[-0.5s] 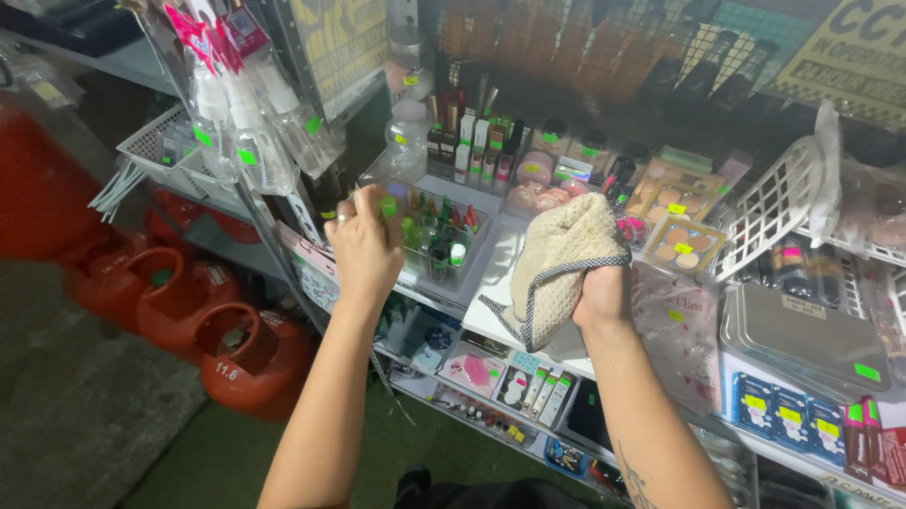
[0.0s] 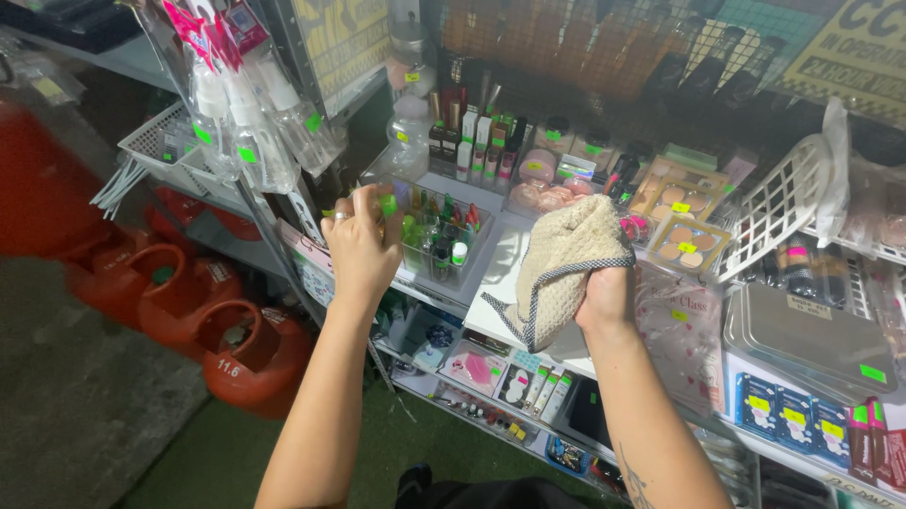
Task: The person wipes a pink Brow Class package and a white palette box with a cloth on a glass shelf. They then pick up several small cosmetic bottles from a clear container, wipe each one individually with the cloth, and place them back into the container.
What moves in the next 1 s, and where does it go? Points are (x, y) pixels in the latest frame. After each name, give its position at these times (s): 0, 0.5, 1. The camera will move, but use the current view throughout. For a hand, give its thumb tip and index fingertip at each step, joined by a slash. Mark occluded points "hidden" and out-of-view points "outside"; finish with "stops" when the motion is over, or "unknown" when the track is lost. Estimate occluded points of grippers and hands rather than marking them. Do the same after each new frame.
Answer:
left hand: (399, 214)/(381, 188) (404, 213)/(353, 164) (384, 181)/(368, 177)

